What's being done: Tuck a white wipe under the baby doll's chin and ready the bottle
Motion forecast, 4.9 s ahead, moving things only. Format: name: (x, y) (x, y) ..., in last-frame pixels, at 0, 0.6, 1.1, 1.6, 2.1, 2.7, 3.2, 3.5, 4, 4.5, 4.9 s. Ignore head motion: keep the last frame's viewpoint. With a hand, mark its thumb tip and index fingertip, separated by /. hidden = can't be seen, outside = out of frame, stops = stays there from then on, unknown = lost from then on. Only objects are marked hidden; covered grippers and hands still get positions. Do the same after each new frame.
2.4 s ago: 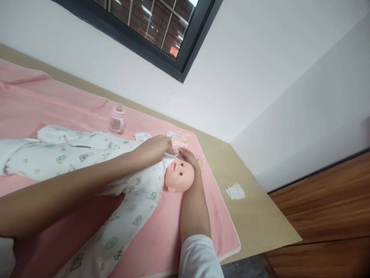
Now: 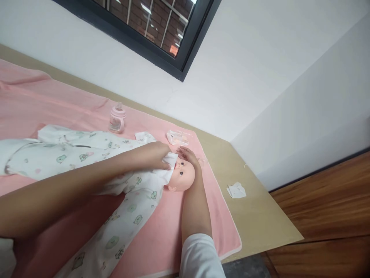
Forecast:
white wipe: (170, 161) (170, 162) (171, 158) (173, 156) (175, 156) (177, 162) (176, 159) (175, 157) (167, 137) (156, 131) (163, 136)
left hand: (168, 165)/(161, 162) (165, 163)/(159, 163) (166, 160)/(161, 161) (169, 158)/(163, 158) (169, 157)/(169, 163) (161, 161)/(177, 166) (166, 159)/(177, 163) (163, 157)/(173, 162) (157, 134)/(164, 140) (153, 126)/(159, 132) (148, 118)/(153, 123)
right hand: (180, 149)/(182, 147) (180, 149)/(181, 147) (181, 148)/(181, 147) (181, 148)/(182, 147) (181, 148)/(182, 147) (180, 148)/(182, 146) (180, 149)/(182, 147) (180, 149)/(181, 147) (187, 142)/(188, 136) (163, 135)/(165, 119) (179, 131)/(186, 132)

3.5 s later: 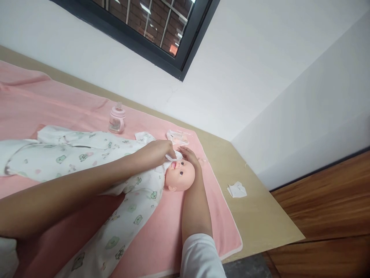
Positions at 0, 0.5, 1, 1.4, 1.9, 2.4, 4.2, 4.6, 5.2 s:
white wipe: (175, 157) (165, 137) (156, 132) (164, 136) (188, 152) (177, 138) stops
pink baby bottle: (117, 120) (117, 120) (117, 120) (117, 120) (117, 120) (114, 116) (117, 118) (116, 115) (155, 120)
clear bottle cap: (203, 161) hidden hidden hidden hidden hidden hidden (209, 143) (186, 119)
left hand: (163, 157)/(173, 162) (156, 134)/(164, 140) (152, 126)/(158, 132) (148, 118)/(152, 123) (118, 103)/(119, 104) (115, 116)/(110, 98) (122, 124)/(117, 110) (119, 117)/(116, 103) (153, 127)/(162, 105)
right hand: (180, 149)/(181, 146) (187, 142)/(188, 136) (162, 135)/(164, 119) (178, 131)/(185, 132) (198, 149)/(192, 149) (188, 132)/(186, 128) unknown

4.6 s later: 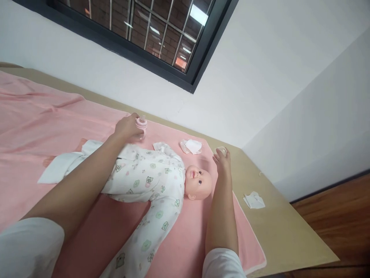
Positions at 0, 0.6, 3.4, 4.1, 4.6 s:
pink baby bottle: (140, 129) (185, 139) (215, 165) stops
clear bottle cap: (222, 152) (204, 132) (223, 158) stops
left hand: (142, 130)/(139, 118) (175, 141)/(182, 121) outside/(196, 262) unknown
right hand: (216, 149)/(224, 147) (209, 130)/(210, 124) (214, 160)/(227, 155) (214, 163)/(227, 154) (213, 164)/(228, 156)

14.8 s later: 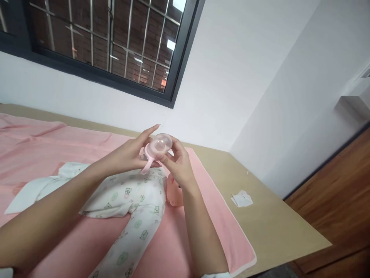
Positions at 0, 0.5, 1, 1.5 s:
pink baby bottle: (153, 152) (143, 158) (140, 162) (142, 158)
clear bottle cap: (162, 143) (161, 159) stops
left hand: (159, 163)/(159, 124) (145, 162)/(159, 153) (135, 164)/(151, 158) (131, 158)/(150, 153)
right hand: (155, 153)/(161, 134) (146, 161)/(156, 152) (142, 167)/(152, 156) (144, 165)/(149, 150)

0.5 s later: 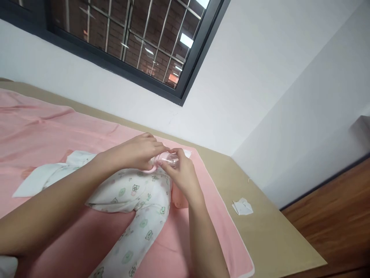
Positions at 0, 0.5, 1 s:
left hand: (155, 161)/(169, 153) (145, 162)/(161, 157) (142, 156)/(161, 152)
right hand: (159, 161)/(168, 153) (154, 167)/(163, 156) (155, 165)/(161, 150)

